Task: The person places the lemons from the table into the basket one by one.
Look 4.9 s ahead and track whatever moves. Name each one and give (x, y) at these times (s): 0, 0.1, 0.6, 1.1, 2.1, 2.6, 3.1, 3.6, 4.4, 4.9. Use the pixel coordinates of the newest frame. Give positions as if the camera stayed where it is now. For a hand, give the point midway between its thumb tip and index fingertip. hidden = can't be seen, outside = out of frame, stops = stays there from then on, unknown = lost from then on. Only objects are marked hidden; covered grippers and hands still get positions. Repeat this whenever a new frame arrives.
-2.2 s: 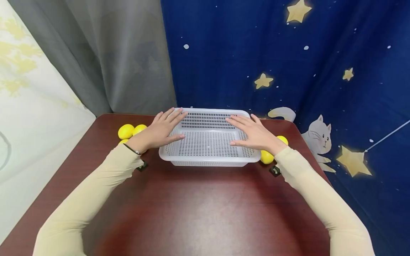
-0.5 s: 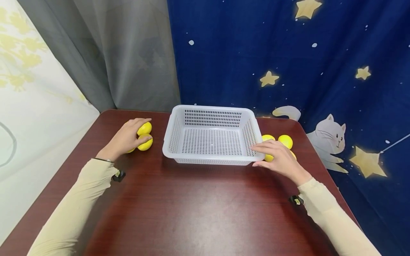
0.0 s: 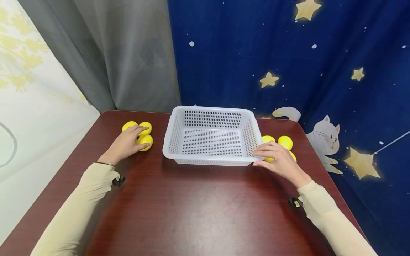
yellow lemon: (145, 142) (145, 142) (145, 142) (145, 142) (147, 142) (148, 136) (150, 130) (156, 124) (168, 113) (178, 111)
left hand: (143, 137) (143, 138) (143, 140) (144, 141) (144, 141) (146, 135) (148, 129) (154, 123) (167, 113) (178, 111)

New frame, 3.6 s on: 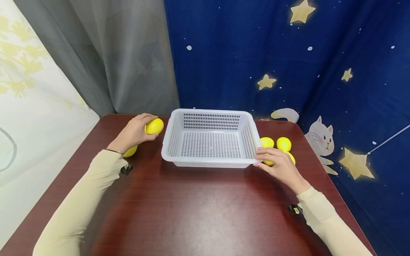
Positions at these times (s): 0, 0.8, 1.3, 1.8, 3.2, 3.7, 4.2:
yellow lemon: (154, 127) (167, 116) (177, 113) (185, 111) (215, 109) (227, 115) (231, 121)
left hand: (153, 126) (166, 116) (176, 114) (184, 112) (215, 110) (227, 116) (231, 121)

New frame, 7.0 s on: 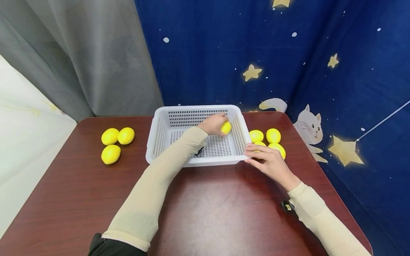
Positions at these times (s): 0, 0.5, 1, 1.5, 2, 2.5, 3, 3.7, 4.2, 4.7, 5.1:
left hand: (224, 129) (223, 126) (215, 120) (203, 116) (189, 110) (166, 109) (154, 112) (143, 116) (132, 119) (125, 124) (124, 129)

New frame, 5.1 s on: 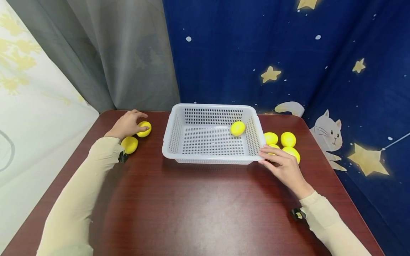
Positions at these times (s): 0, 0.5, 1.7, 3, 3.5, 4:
yellow lemon: (143, 129) (144, 129) (146, 129) (148, 127) (149, 123) (151, 120)

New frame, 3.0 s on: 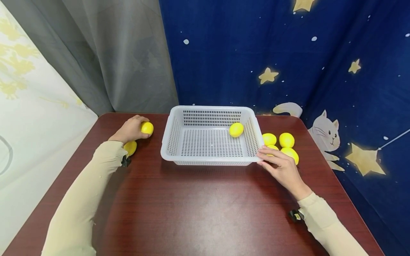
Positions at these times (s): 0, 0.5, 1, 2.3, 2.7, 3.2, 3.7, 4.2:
yellow lemon: (147, 129) (147, 125) (150, 122) (156, 111) (160, 109) (167, 106) (172, 105) (178, 105)
left hand: (144, 128) (145, 125) (147, 121) (156, 110) (159, 107) (165, 105) (172, 104) (178, 104)

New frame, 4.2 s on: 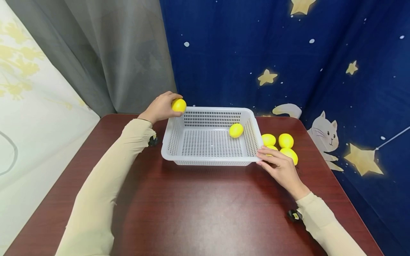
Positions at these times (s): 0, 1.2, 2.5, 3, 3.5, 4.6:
yellow lemon: (179, 106) (195, 108) (205, 111) (209, 113) (212, 116) (218, 120)
left hand: (178, 105) (195, 108) (205, 111) (209, 113) (213, 116) (217, 121)

